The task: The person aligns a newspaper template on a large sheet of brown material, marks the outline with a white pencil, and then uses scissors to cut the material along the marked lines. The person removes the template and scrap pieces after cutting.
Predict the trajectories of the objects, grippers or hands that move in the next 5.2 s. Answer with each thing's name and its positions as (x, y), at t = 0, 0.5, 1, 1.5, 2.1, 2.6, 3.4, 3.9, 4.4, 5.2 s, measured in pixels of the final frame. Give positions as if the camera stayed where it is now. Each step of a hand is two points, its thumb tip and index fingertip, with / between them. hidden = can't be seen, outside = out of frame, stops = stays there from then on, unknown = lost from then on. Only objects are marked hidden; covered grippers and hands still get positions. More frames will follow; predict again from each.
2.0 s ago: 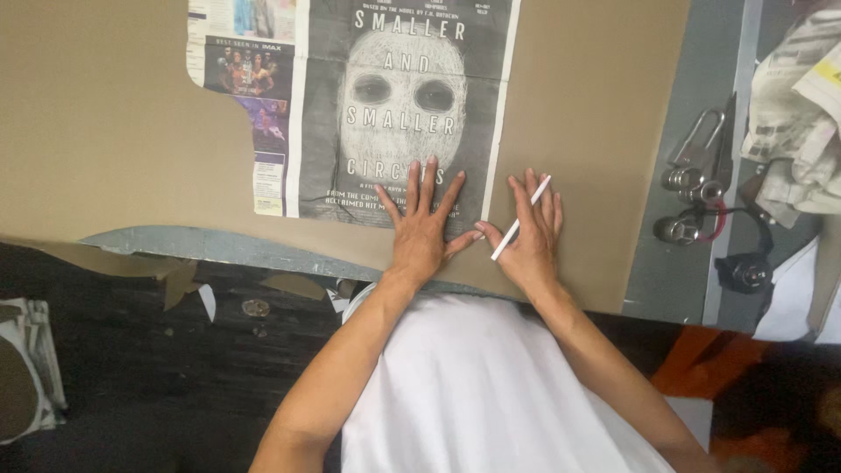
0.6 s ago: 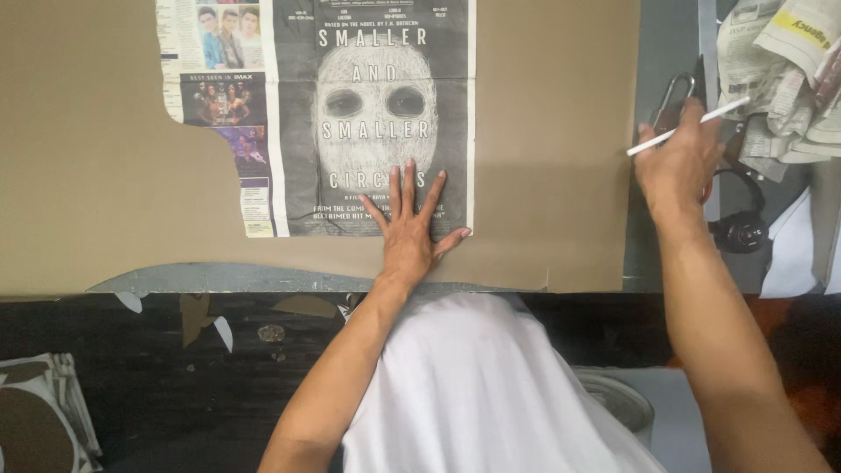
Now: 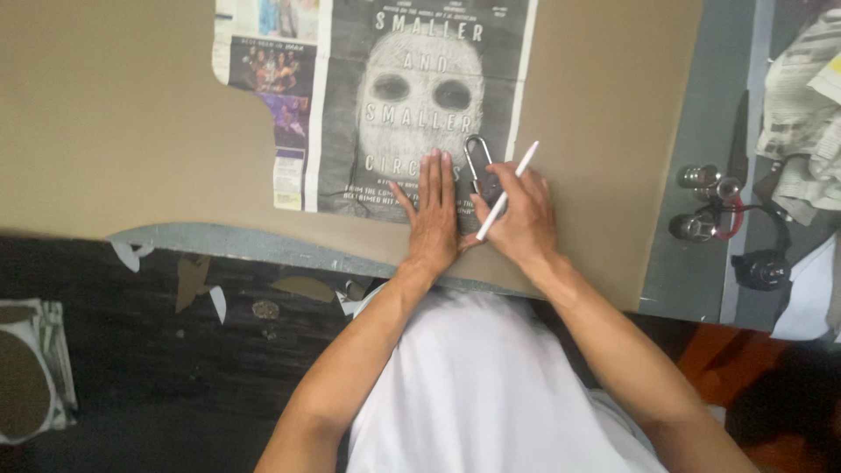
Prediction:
white pencil: (507, 191) (727, 203) (724, 197) (669, 179) (257, 162) (555, 187) (629, 173) (563, 82) (500, 32) outside
silver padlock: (482, 171) (445, 154) stops
chrome socket: (727, 188) (727, 188) (720, 167) (493, 165) (247, 163) (257, 150) (245, 164) (238, 172) stops
small metal socket: (699, 177) (699, 177) (699, 177) (631, 139) (571, 136) (588, 144) (610, 155) (542, 68) (491, 12) outside
large metal socket: (694, 226) (681, 205) (667, 184) (653, 162) (439, 157) (286, 153) (312, 164) (417, 85) outside hidden
left hand: (489, 241)/(442, 155) (355, 190)/(318, 163) (282, 199)/(261, 174) (252, 206)/(255, 186) (238, 189)/(241, 177) (261, 184)/(256, 145) (324, 171)/(313, 143) (437, 102)/(440, 72) outside outside
right hand: (474, 196)/(491, 165) (684, 191)/(722, 174) (684, 185)/(737, 165) (623, 167)/(653, 146) (244, 179)/(231, 137) (524, 178)/(546, 148) (584, 168)/(604, 145) (515, 97)/(538, 59) (479, 43)/outside outside

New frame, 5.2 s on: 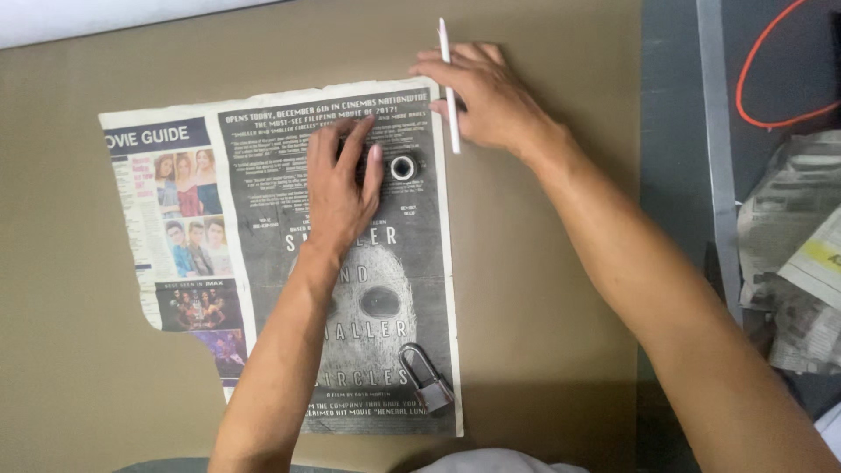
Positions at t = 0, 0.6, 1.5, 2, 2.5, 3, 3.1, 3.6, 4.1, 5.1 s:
white pencil: (449, 85) (469, 57) (440, 215) (436, 217) (424, 223) (419, 226) (417, 226) (412, 206) (417, 206) (476, 51)
small metal socket: (403, 168) (419, 91) (391, 79) stops
roll of brown material with white backing: (118, 16) (118, 16) (118, 16) (118, 16) (118, 16) (118, 16) (118, 16) (118, 16) outside outside
left hand: (382, 148)/(371, 118) (428, 118)/(420, 58) (425, 129)/(406, 50) (315, 90)/(272, 36) (113, 176)/(66, 163) (115, 155)/(77, 157) (115, 151)/(82, 154) (89, 137)/(64, 121) (90, 7)/outside (278, 127)/(254, 69)
right hand: (434, 116)/(415, 74) (442, 72)/(432, 42) (418, 212)/(425, 177) (414, 217)/(418, 188) (404, 221)/(404, 197) (397, 226)/(398, 202) (397, 222)/(397, 198) (388, 206)/(388, 183) (395, 200)/(397, 176) (444, 58)/(447, 30)

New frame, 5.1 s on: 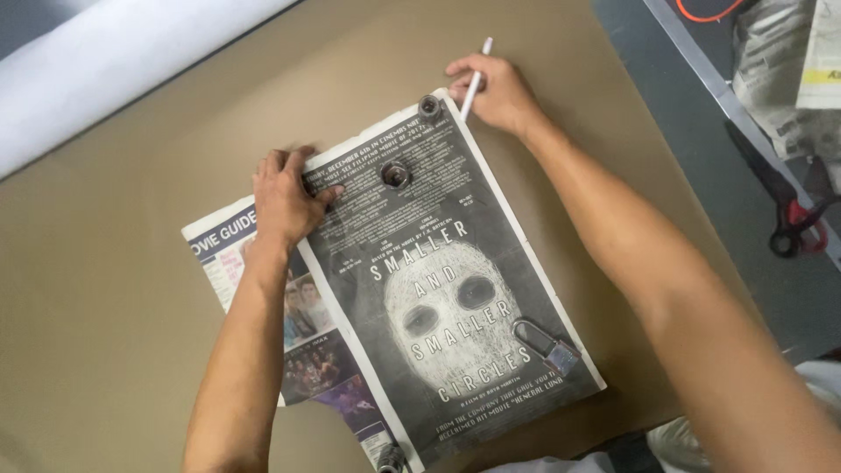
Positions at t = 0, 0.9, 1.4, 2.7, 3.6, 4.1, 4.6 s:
white pencil: (476, 80) (457, 76) (470, 70) (402, 198) (353, 399) outside outside
chrome socket: (392, 460) (392, 460) (392, 460) (392, 460) (392, 460) outside (417, 458)
large metal socket: (396, 175) (396, 175) (396, 175) (402, 186) (242, 203) stops
left hand: (338, 193)/(310, 154) (327, 186)/(307, 184) (328, 193)/(304, 189) (284, 278)/(245, 255) (284, 325)/(241, 304) outside/(348, 433) outside/(339, 434)
right hand: (453, 94)/(448, 74) (435, 102)/(437, 78) (440, 75)/(441, 52) (377, 218)/(367, 178) (337, 429)/(316, 406) outside outside

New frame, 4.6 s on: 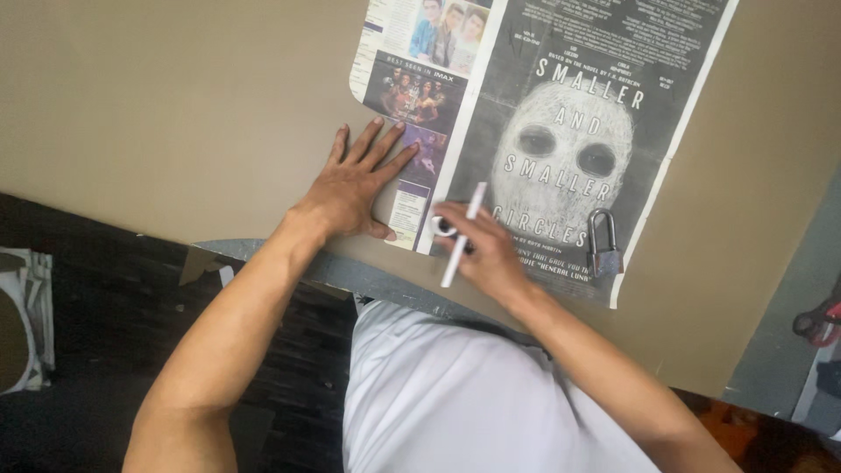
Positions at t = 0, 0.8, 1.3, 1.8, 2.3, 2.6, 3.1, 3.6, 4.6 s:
white pencil: (463, 235) (778, 347) (705, 316) (723, 308) outside outside outside outside (837, 397)
silver padlock: (605, 246) (605, 246) (640, 251) (612, 249) stops
long metal ruler: outside outside outside outside outside outside outside outside (534, 290)
left hand: (383, 248)/(414, 147) (451, 239)/(435, 161) (698, 310)/(704, 266) (676, 300)/(688, 270) (685, 315)/(688, 282) (687, 318)/(688, 289) (695, 322)/(698, 294) (696, 321)/(697, 295) (464, 308)/(431, 301)
right hand: (435, 245)/(431, 213) (740, 323)/(768, 306) (671, 317)/(691, 292) (685, 317)/(731, 274) outside outside outside outside (799, 392)/(813, 375)

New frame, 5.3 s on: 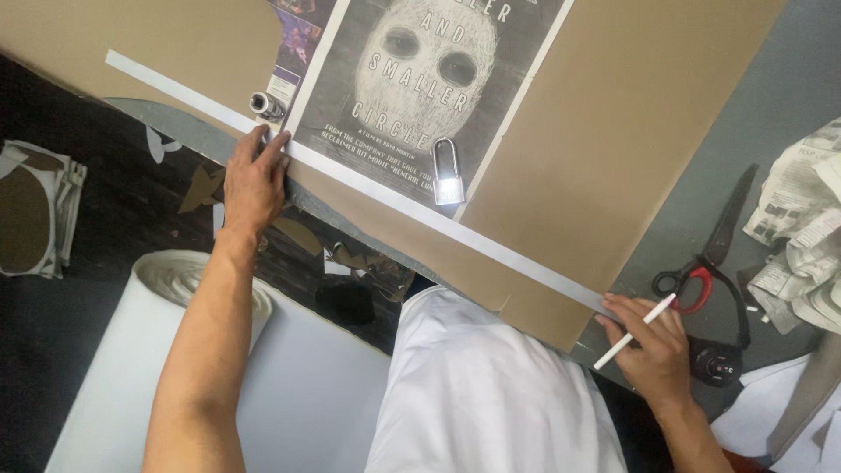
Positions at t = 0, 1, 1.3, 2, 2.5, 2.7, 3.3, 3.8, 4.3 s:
white pencil: (635, 331) (641, 327) (643, 329) (642, 325) (647, 346) (641, 354) (655, 359) (652, 325) (642, 305)
long metal ruler: (361, 183) (359, 181) (361, 182) (360, 181) (370, 190) (386, 198) (374, 192) (364, 188) (359, 188)
left hand: (285, 163)/(286, 135) (290, 158)/(278, 131) (292, 160)/(281, 133) (292, 159)/(280, 132) (302, 165)/(295, 134) (298, 168)/(293, 146) (301, 172)/(289, 148) (298, 175)/(279, 152) (309, 170)/(285, 154)
right hand: (601, 320)/(608, 301) (608, 314)/(613, 299) (610, 315)/(614, 301) (613, 309)/(616, 297) (618, 329)/(623, 315) (617, 336)/(623, 323) (627, 338)/(634, 327) (621, 308)/(622, 296) (627, 281)/(599, 268)

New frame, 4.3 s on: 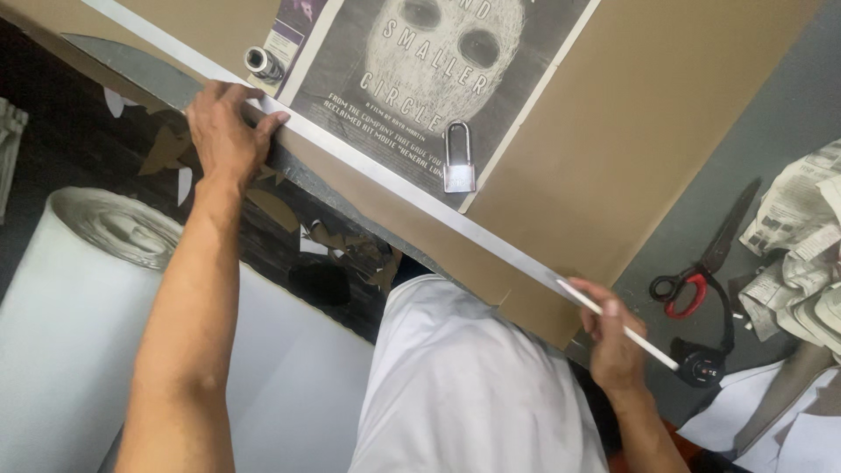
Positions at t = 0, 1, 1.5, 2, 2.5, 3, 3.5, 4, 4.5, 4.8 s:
white pencil: (618, 325) (325, 156) (455, 229) (480, 245) (474, 252) (671, 401) (512, 306) (606, 306) (724, 296) outside
long metal ruler: (342, 151) (350, 134) (361, 147) (392, 162) (396, 170) (429, 174) (427, 167) (430, 160) (416, 94) outside
left hand: (285, 120)/(257, 96) (215, 94)/(235, 62) (219, 103)/(229, 64) (291, 143)/(287, 103) (410, 232)/(440, 198) (428, 234)/(464, 202) (434, 235)/(469, 208) (446, 213)/(463, 189) (424, 93)/(410, 72) outside
right hand: (608, 298)/(582, 279) (317, 163)/(303, 127) (454, 236)/(442, 206) (476, 256)/(463, 229) (478, 262)/(466, 234) (665, 396)/(656, 369) (508, 320)/(503, 309) (575, 308)/(592, 299) (679, 289)/(693, 284) outside

